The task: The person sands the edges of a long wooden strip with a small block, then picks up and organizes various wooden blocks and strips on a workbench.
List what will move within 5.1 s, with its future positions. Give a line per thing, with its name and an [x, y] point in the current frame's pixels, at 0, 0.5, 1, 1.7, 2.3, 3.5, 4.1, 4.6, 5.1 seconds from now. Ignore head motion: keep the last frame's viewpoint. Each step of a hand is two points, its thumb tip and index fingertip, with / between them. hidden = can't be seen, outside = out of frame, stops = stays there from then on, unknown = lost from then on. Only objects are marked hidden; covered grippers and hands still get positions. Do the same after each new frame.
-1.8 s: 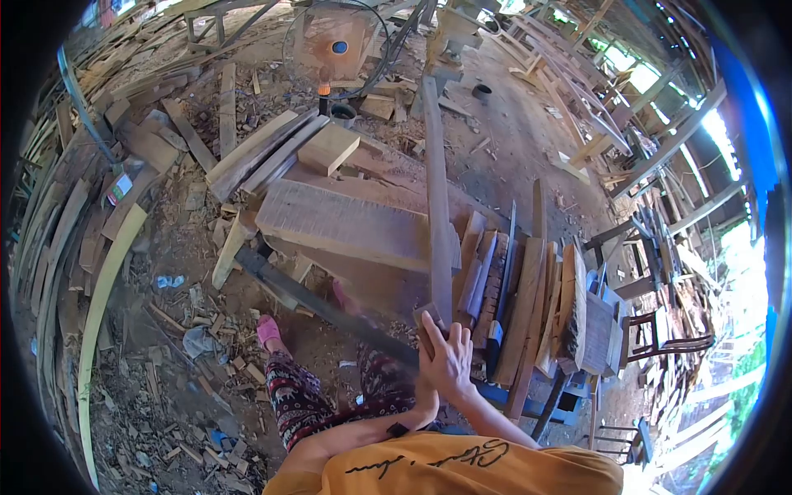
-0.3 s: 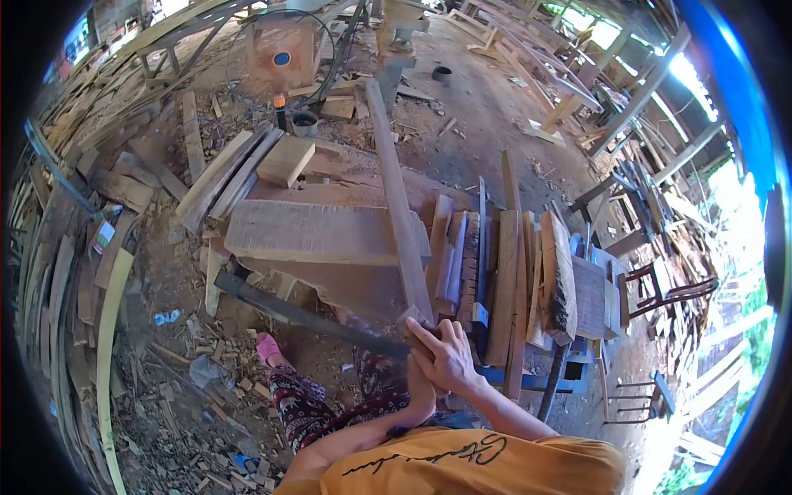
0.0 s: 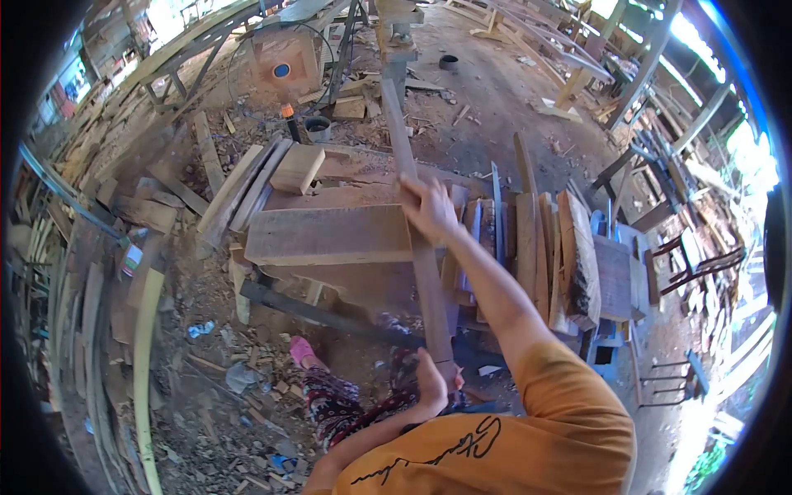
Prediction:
long dark wooden strip: [421, 241] [419, 221] [419, 245] [422, 228] [416, 219] [419, 229] [420, 229] [423, 239] [411, 252]
small sanding block: [411, 192] [425, 301] [422, 195] [419, 187] [408, 190] [413, 308] [406, 264] [407, 167] [433, 301]
left hand: [416, 348]/[451, 365] [406, 348]/[436, 360] [402, 349]/[432, 376] [416, 349]/[443, 365] [436, 344]/[466, 346] [438, 348]/[464, 352] [434, 343]/[462, 352] [435, 340]/[462, 352] [402, 348]/[407, 350]
right hand: [408, 200]/[404, 178] [426, 318]/[423, 287] [418, 207]/[421, 185] [415, 189]/[418, 169] [409, 200]/[405, 176] [423, 321]/[409, 294] [416, 281]/[404, 255] [407, 178]/[407, 158] [438, 326]/[437, 293]

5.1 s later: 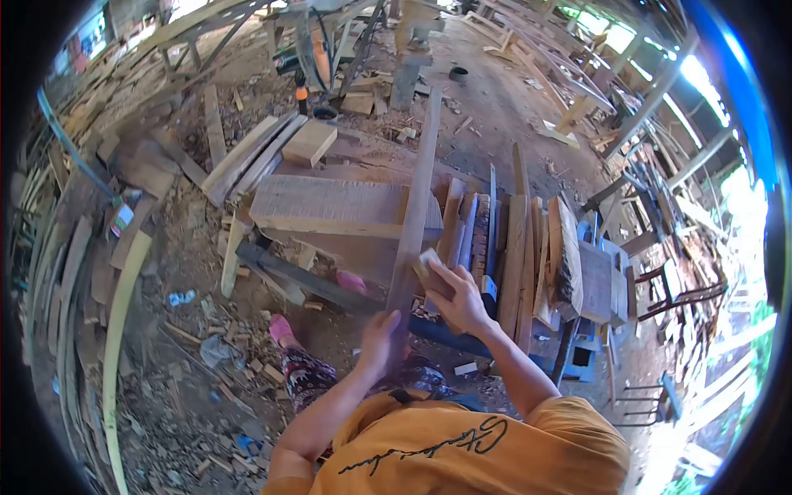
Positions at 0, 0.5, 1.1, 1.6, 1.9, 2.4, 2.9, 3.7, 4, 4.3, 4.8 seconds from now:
long dark wooden strip: [415, 223] [392, 244] [395, 241] [394, 220] [384, 218] [374, 215] [359, 225] [363, 250] [378, 253] [385, 250] [388, 261]
small sanding block: [431, 270] [438, 249] [429, 201] [424, 194] [424, 194] [421, 197] [420, 197] [418, 204] [419, 203] [377, 257] [412, 172]
wide thick wooden plank: [343, 207] [343, 207] [343, 207] [343, 207] [343, 207] [342, 199] [333, 206] [334, 226] stops
left hand: [396, 312]/[400, 317] [327, 376]/[333, 377] [381, 323]/[356, 304] [354, 292]/[333, 269] [340, 271]/[324, 251] [339, 210]/[324, 191] [359, 186]/[333, 177] [355, 295]/[326, 265] [364, 322]/[346, 289] [372, 347]/[349, 312] [376, 357]/[349, 323]
right hand: [433, 295]/[435, 263] [435, 273]/[441, 241] [422, 218]/[433, 193] [415, 213]/[429, 182] [415, 214]/[428, 181] [409, 216]/[427, 179] [409, 216]/[427, 178] [413, 221]/[422, 182] [414, 225]/[422, 185] [381, 286]/[374, 254] [408, 183]/[411, 159]

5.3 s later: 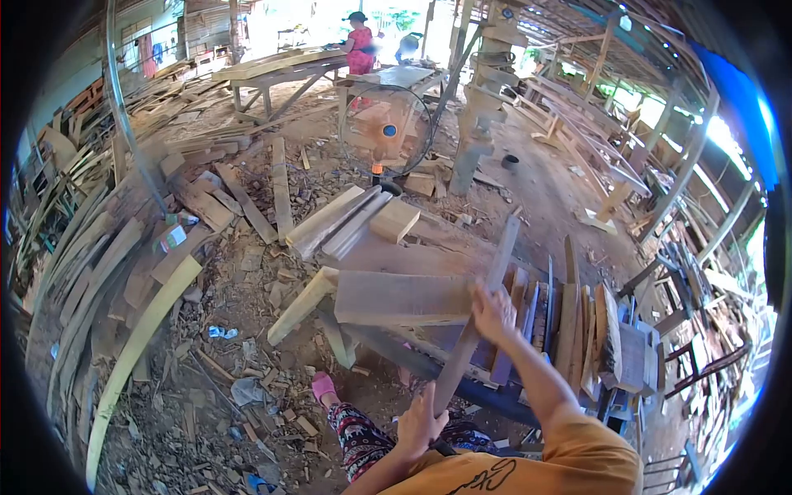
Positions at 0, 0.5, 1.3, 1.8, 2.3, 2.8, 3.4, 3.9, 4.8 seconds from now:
long dark wooden strip: [470, 337] [471, 327] [468, 332] [465, 325] [460, 327] [466, 326] [466, 329] [466, 327] [455, 328]
small sanding block: [478, 292] [490, 256] [470, 334] [505, 234] [502, 255] [507, 230] [514, 222] [510, 245] [491, 245]
left hand: [447, 414]/[430, 382] [437, 415]/[423, 382] [447, 424]/[434, 397] [442, 421]/[425, 395] [431, 423]/[418, 393] [429, 421]/[417, 391] [426, 426]/[408, 400] [436, 415]/[423, 389] [438, 412]/[430, 412]
right hand: [475, 306]/[477, 280] [484, 266]/[492, 245] [474, 353]/[470, 326] [500, 244]/[503, 231] [498, 269]/[499, 248] [503, 242]/[507, 229] [511, 231]/[515, 219] [510, 259]/[513, 243] [490, 254]/[494, 239]

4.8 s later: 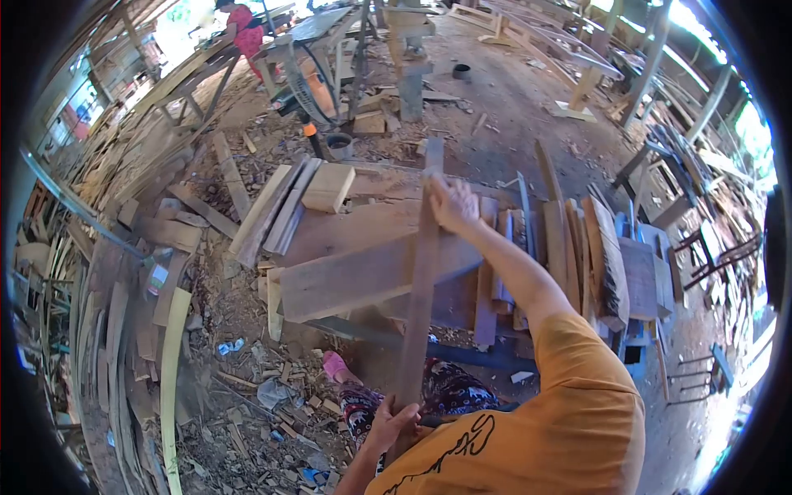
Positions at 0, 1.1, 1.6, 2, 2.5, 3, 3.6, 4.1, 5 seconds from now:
long dark wooden strip: [422, 291] [426, 288] [377, 281] [386, 270] [381, 278] [377, 281] [401, 284] stops
small sanding block: [434, 187] [447, 132] [419, 199] [422, 199] [426, 195] [425, 193] [423, 192] [417, 192] [424, 197]
short pale wooden strip: [259, 209] [259, 209] [259, 209] [259, 209] [264, 199] [260, 198] [369, 247] [390, 254] [387, 266]
left hand: [413, 403]/[410, 399] [380, 394]/[357, 380] [332, 337]/[314, 316] [274, 256]/[266, 252] [257, 221]/[241, 221] [251, 219]/[243, 221] [340, 263]/[338, 258] [384, 296]/[362, 266] [409, 309]/[395, 272]
right hand: [436, 199]/[436, 179] [444, 139]/[446, 125] [429, 218]/[422, 195] [430, 219]/[425, 195] [430, 217]/[429, 192] [431, 216]/[430, 190] [429, 211]/[430, 186] stops

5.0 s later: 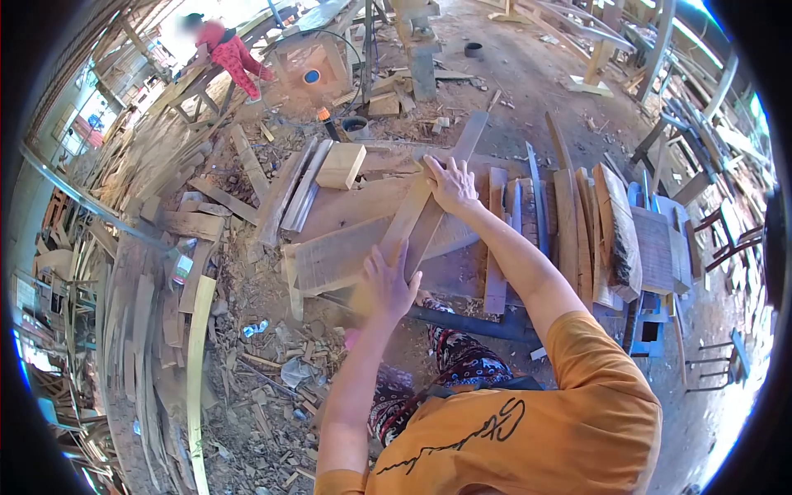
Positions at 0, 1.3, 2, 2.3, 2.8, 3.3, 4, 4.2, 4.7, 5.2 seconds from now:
small sanding block: [428, 167] [395, 201] [405, 174] [380, 227] [438, 180] [446, 181] [442, 175] stops
short pale wooden strip: [396, 235] [390, 242] [392, 241] [400, 234] [394, 238] [388, 220] [392, 229] stops
square wooden block: [340, 166] [340, 166] [340, 166] [340, 166] [340, 166] [340, 166] [340, 166] [340, 166] [352, 166] [339, 186]
left hand: [418, 277]/[402, 239] [406, 289]/[395, 255] [399, 292]/[394, 253] [399, 292]/[396, 254] [398, 289]/[388, 251] [393, 274]/[383, 234] [369, 210]/[346, 186] [353, 181]/[323, 167] [351, 182]/[335, 173] [324, 190]/[330, 192]
right hand: [431, 181]/[428, 159] [396, 216]/[394, 195] [404, 186]/[401, 166] [391, 239]/[380, 221] [444, 199]/[439, 176] [446, 197]/[447, 172] stops

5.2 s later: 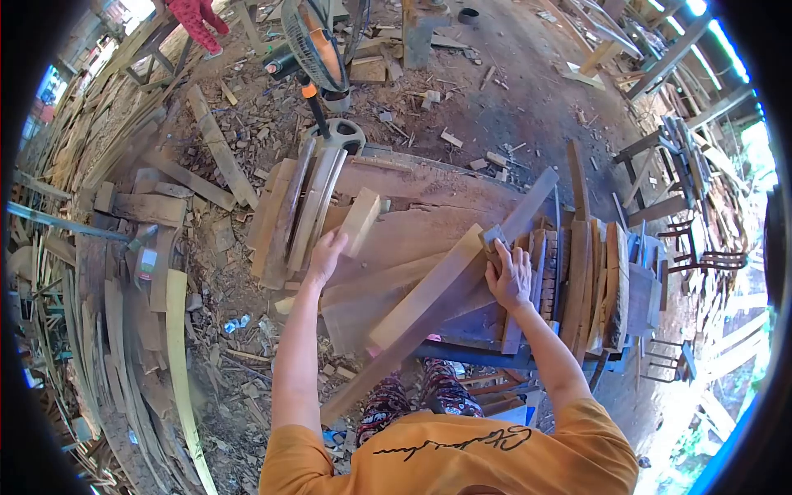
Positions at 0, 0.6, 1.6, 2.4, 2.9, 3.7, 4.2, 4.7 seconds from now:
small sanding block: [495, 243] [559, 268] hidden hidden hidden hidden hidden hidden
short pale wooden strip: [428, 290] [428, 290] [466, 264] [399, 260] [446, 263] [435, 258] [455, 292] [455, 292]
square wooden block: [359, 223] [360, 222] [360, 222] [360, 222] [353, 225] [362, 231] [377, 235] [456, 231]
left hand: [345, 236]/[347, 229] [423, 278]/[405, 254] [467, 260]/[458, 258] [355, 260]/[329, 244] [339, 243]/[329, 231] [351, 269]/[346, 247] [362, 268]/[354, 249] [441, 272]/[435, 244]
right hand: [493, 265]/[499, 240] [548, 286]/[565, 267] [518, 312]/[527, 293] [440, 313]/[447, 277] [461, 323]/[480, 291] [445, 312]/[464, 275] [607, 287]/[636, 278] [605, 297]/[629, 287]

